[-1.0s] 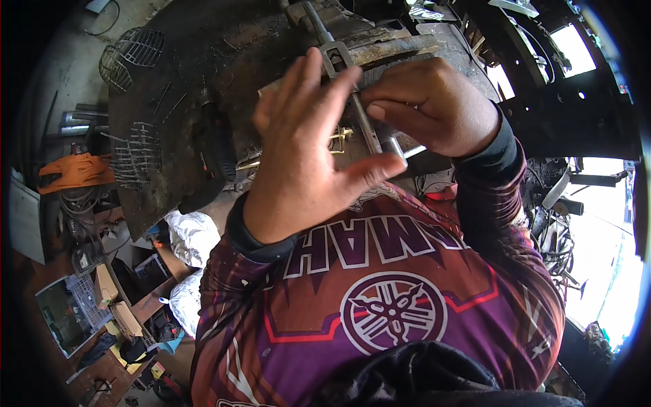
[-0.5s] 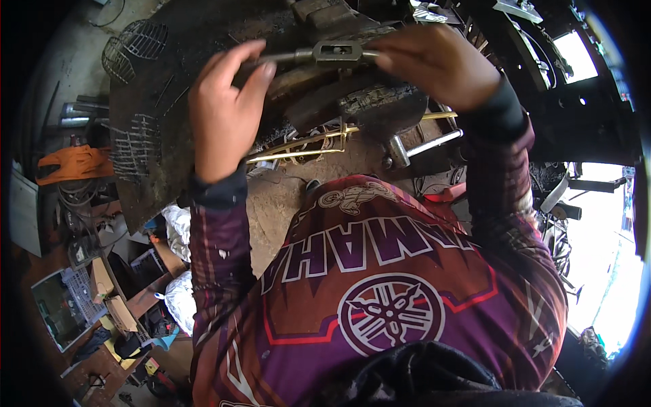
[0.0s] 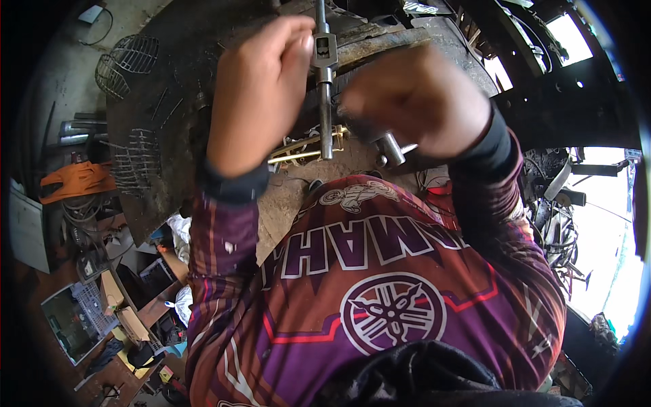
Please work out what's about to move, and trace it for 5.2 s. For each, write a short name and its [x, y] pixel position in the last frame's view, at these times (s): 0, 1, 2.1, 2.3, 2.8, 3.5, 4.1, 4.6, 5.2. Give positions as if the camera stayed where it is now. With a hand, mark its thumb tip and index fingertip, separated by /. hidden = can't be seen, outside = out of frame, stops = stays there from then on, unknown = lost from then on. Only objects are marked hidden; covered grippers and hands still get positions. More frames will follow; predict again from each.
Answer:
steel tap wrench: [324, 49] [332, 56] [331, 57] [328, 59] [324, 58] [320, 52] [319, 61] [321, 49] [319, 51]
left hand: [316, 46]/[310, 28] [333, 130]/[315, 68] [266, 54]/[247, 33] [298, 20]/[278, 13] [351, 138]/[329, 64] [269, 25]/[260, 20] [296, 123]/[273, 121] [269, 21]/[292, 5] [319, 10]/outside
right hand: [351, 107]/[359, 103] [368, 27]/[365, 16] [376, 73]/[384, 64] [361, 107]/[382, 107] [353, 13]/outside [376, 112]/[383, 95] [365, 19]/[360, 6] [367, 111]/[387, 107] [299, 146]/[335, 141]

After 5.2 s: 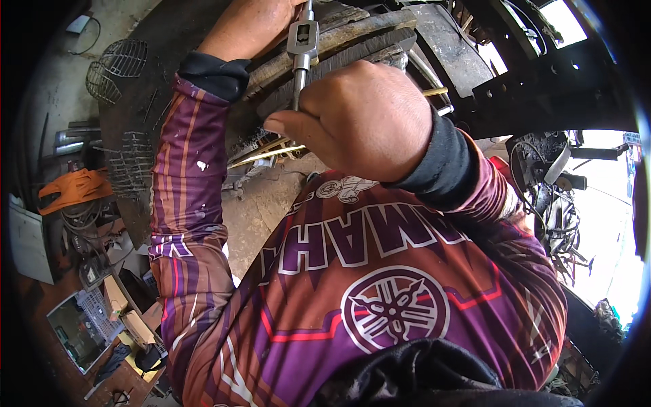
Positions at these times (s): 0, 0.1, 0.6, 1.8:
left hand: outside [305, 1]/outside [308, 116]/[293, 68] [273, 34]/[297, 12]
right hand: [285, 133]/[323, 126] [300, 123]/[327, 116] [330, 21]/[303, 1] [290, 142]/[301, 111]

